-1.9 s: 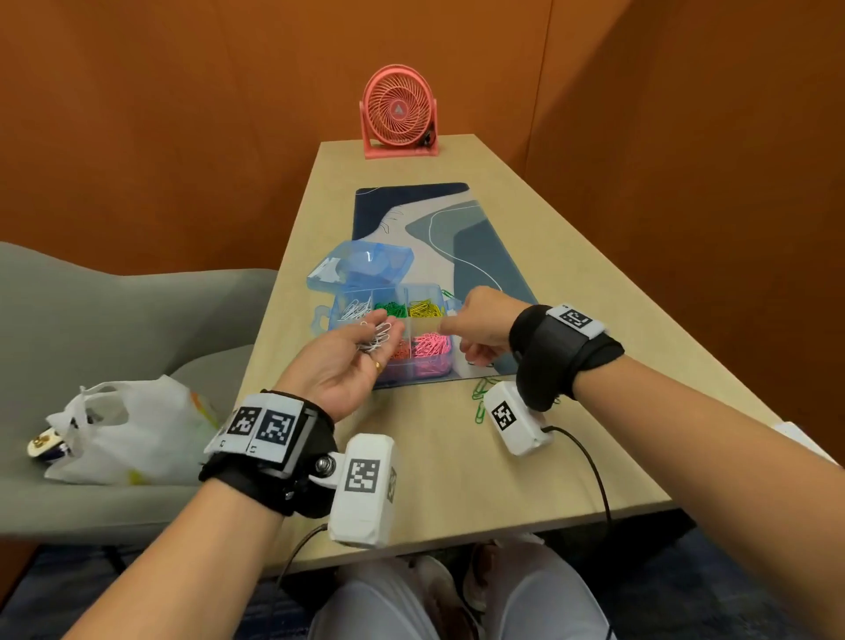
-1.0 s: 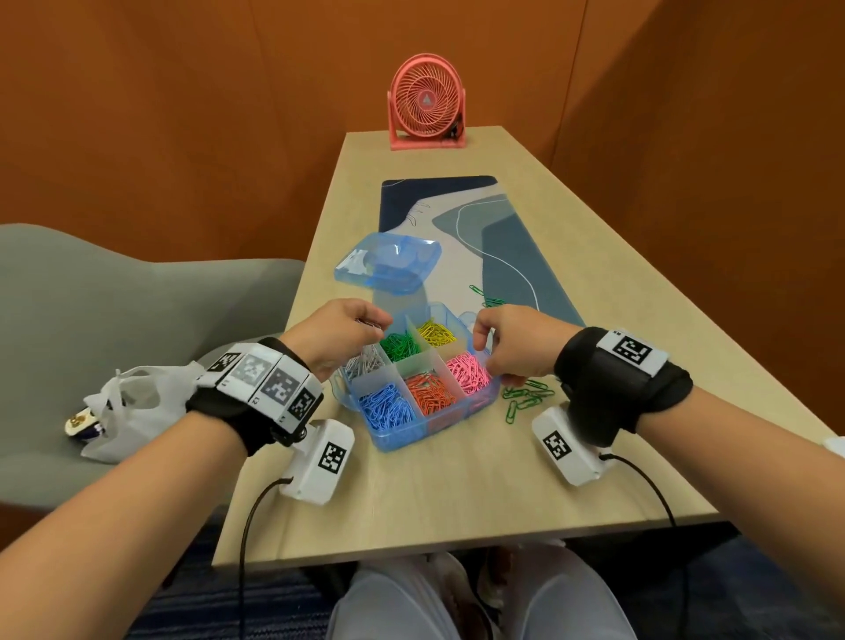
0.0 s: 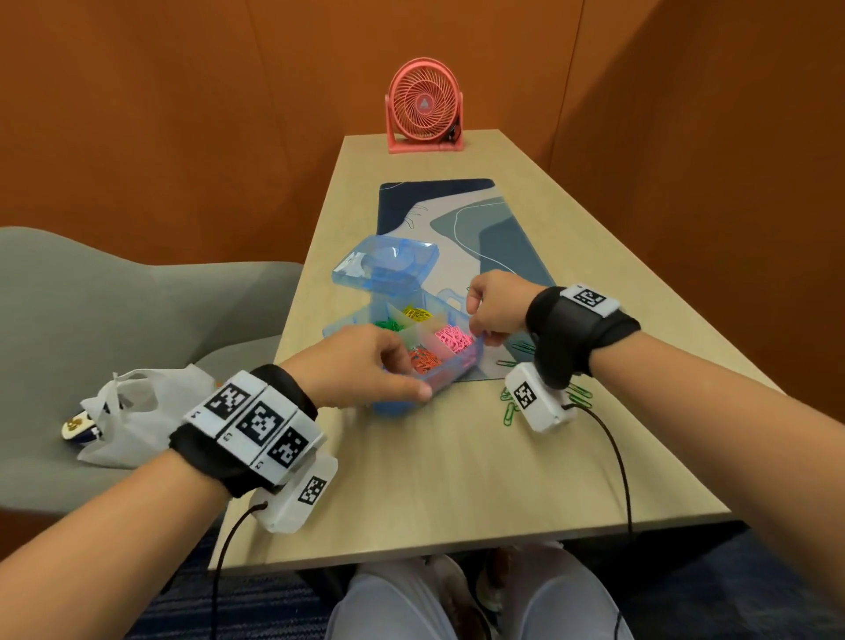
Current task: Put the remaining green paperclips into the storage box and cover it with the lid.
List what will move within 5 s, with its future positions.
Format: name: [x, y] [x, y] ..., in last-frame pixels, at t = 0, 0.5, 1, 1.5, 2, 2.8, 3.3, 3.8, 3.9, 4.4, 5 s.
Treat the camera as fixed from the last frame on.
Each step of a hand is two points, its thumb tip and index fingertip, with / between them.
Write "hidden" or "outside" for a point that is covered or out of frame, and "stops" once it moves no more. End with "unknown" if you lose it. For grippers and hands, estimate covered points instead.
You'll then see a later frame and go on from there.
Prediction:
blue compartment storage box: [407, 348] [395, 319] [406, 314] [436, 332] stops
bunch of green paperclips: [510, 400] [510, 400] [510, 400] [525, 387] [528, 393] [523, 409] [523, 409] [534, 414] [531, 411] [518, 397] [417, 302]
left hand: [428, 391]/[404, 375] [368, 345]/[371, 343] [384, 336]/[390, 336] [423, 358]/[421, 363] [415, 354]/[420, 357] [416, 336]/[417, 334] [464, 364]/[464, 360] [525, 423]/[528, 390] [521, 415]/[526, 395] [505, 389]/[498, 387] [414, 306]/[410, 301]
right hand: [478, 324]/[473, 314] [490, 289]/[484, 291] [526, 356]/[484, 351] [553, 386]/[532, 381] [541, 376]/[506, 364] [538, 377]/[491, 362] [578, 387]/[556, 389] [547, 433]/[528, 394] [550, 417]/[533, 399] [549, 396]/[545, 398] [525, 349]/[520, 350]

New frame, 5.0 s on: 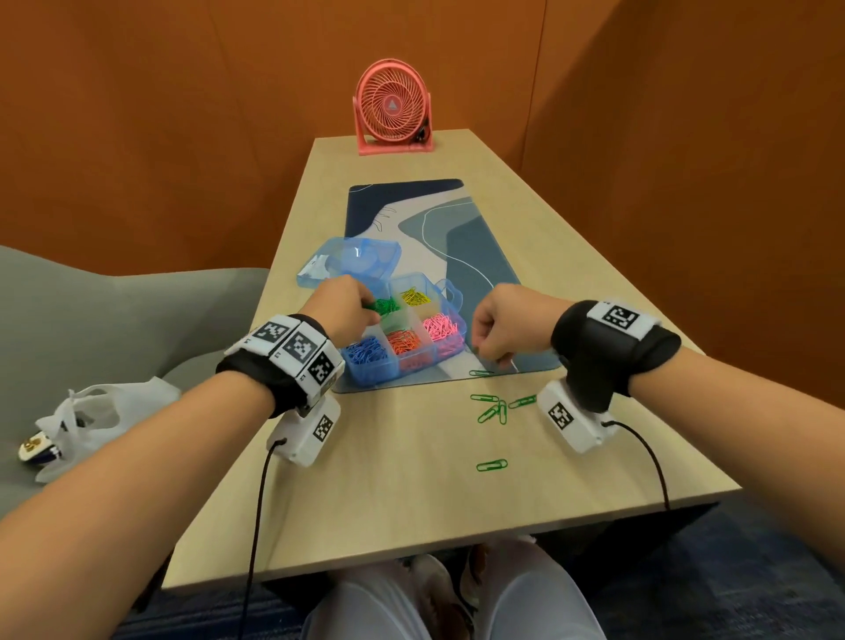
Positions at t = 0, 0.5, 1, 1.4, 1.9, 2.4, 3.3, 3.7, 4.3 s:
small bunch of green paperclips: [495, 408] [495, 408] [495, 408] [495, 408] [501, 410] [497, 409] [504, 458] [498, 468] hidden
green paperclip: [491, 465] [491, 465] [491, 465] [491, 465] [491, 465] [491, 465] [491, 465] [498, 479] [501, 502]
left hand: [375, 310]/[372, 305] [379, 300]/[375, 294] [401, 316]/[399, 316] [484, 389]/[478, 375] [488, 401]/[493, 392] [487, 400]/[481, 396] [501, 451]/[502, 448] [493, 456]/[488, 453] [436, 346]/[434, 354]
right hand: [484, 349]/[478, 350] [404, 284]/[403, 278] [436, 287]/[429, 292] [528, 369]/[502, 375] [536, 393]/[535, 399] [539, 399]/[540, 405] [528, 388]/[533, 397] [523, 386]/[529, 391] [513, 365]/[502, 373]

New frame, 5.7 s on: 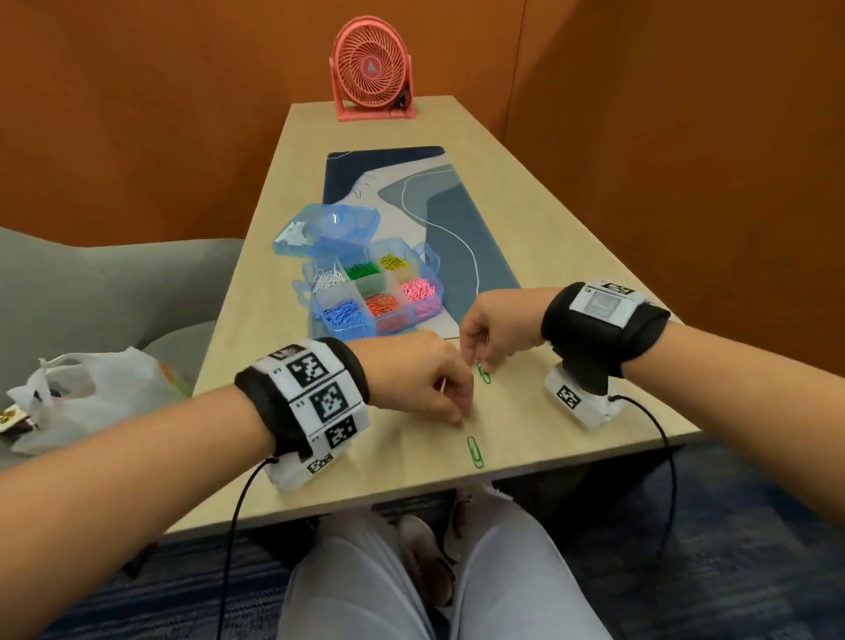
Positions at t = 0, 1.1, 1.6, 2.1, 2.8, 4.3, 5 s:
blue compartment storage box: [372, 293] [372, 293] [372, 293] [337, 301] [344, 310] [398, 303] [402, 306]
translucent blue lid: [327, 230] [327, 230] [327, 230] [321, 227] [338, 235] [387, 250] [398, 277]
green paperclip: [483, 373] [407, 267] hidden hidden hidden hidden hidden
left hand: [462, 418]/[467, 412] [353, 260]/[359, 261] [354, 274]/[350, 276] [296, 308]/[303, 309] [310, 304]/[315, 302] [337, 300]/[342, 283] [327, 279]/[335, 283]
right hand: [486, 367]/[469, 363] [417, 260]/[403, 260] [381, 230]/[373, 236] [373, 234]/[351, 229] [369, 239]/[394, 243] [420, 232]/[429, 232] [431, 258]/[449, 260]

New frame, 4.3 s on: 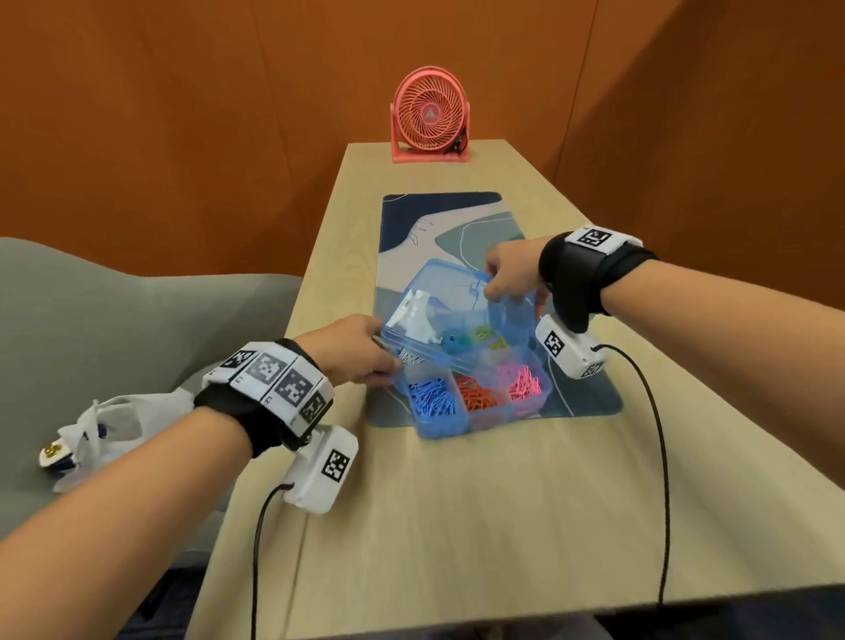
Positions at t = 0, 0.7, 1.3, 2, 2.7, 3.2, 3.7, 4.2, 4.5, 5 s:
blue compartment storage box: [467, 377] [471, 380] [475, 387] [475, 387] [475, 387] [478, 386] [476, 385] [474, 383] [473, 384] [473, 394]
translucent blue lid: [457, 315] [470, 349] [472, 359] [476, 366] [478, 365] [477, 363] [474, 361] [473, 359] [472, 357] [472, 369]
left hand: [401, 369]/[405, 346] [392, 345]/[399, 348] [405, 363]/[402, 360] [418, 362]/[404, 362] [422, 356]/[409, 352] [419, 340]/[416, 350] [418, 333]/[414, 339] [414, 335]/[416, 341] [411, 335]/[416, 341] [416, 328]/[408, 342]
right hand: [493, 297]/[500, 296] [506, 328]/[528, 334] [506, 340]/[530, 343] [511, 354]/[531, 348] [510, 347]/[533, 350] [515, 339]/[523, 343] [514, 329]/[521, 342] [516, 326]/[511, 336] stops

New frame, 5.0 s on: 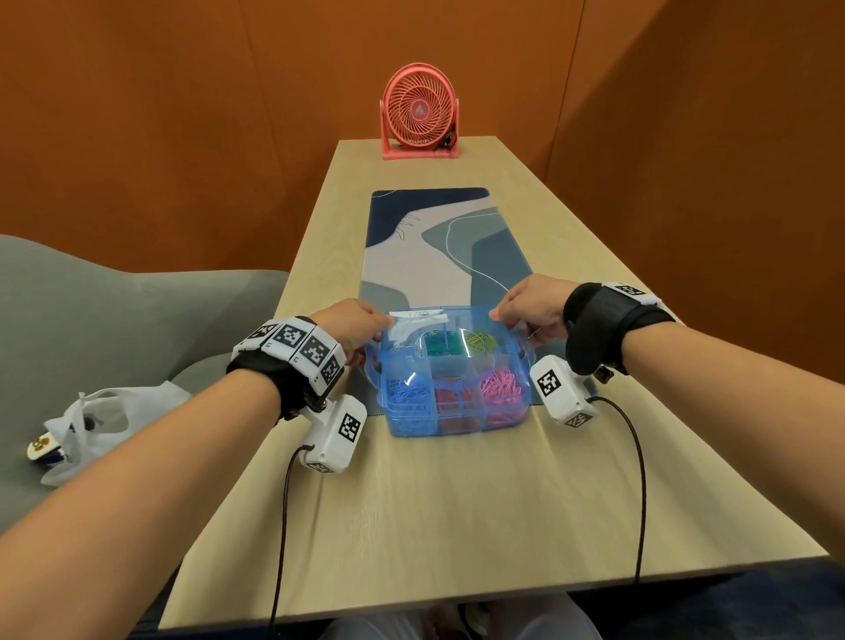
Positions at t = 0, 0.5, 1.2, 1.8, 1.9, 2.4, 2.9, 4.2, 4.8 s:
translucent blue lid: [450, 359] [449, 359] [449, 361] [450, 360] [451, 362] [452, 366] [452, 365] [454, 371] [452, 378]
left hand: [396, 319]/[389, 333] [397, 325]/[390, 332] [398, 320]/[387, 336] [392, 318]/[383, 337] [395, 321]/[383, 339] [400, 320]/[386, 338] [400, 321]/[387, 333] [416, 391]/[413, 346] [411, 449]/[417, 388]
right hand: [489, 316]/[494, 326] [488, 315]/[495, 324] [494, 316]/[496, 326] [490, 311]/[496, 318] [491, 313]/[498, 318] [491, 317]/[500, 323] [495, 318]/[499, 320] [491, 346]/[480, 321] [495, 445]/[467, 349]

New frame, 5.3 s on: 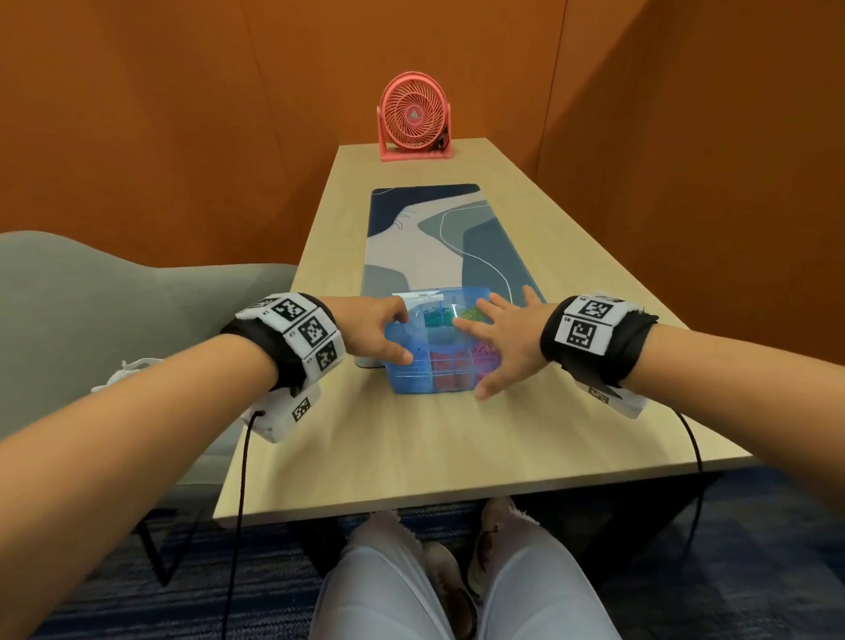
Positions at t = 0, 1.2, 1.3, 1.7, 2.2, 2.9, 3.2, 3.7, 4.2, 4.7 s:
left hand: [409, 358]/[402, 318] [406, 357]/[401, 308] [404, 353]/[399, 295] [380, 312]/[370, 327] [392, 326]/[380, 324] [390, 325]/[381, 330] [401, 329]/[382, 333] [431, 357]/[419, 299] [451, 368]/[443, 292] [446, 366]/[445, 293]
right hand: [467, 387]/[456, 314] [441, 361]/[407, 307] [441, 362]/[407, 309] [442, 364]/[406, 311] [440, 363]/[411, 304] [440, 360]/[414, 303] [442, 357]/[418, 300] [489, 322]/[491, 287] [490, 328]/[516, 325] [496, 324]/[509, 325]

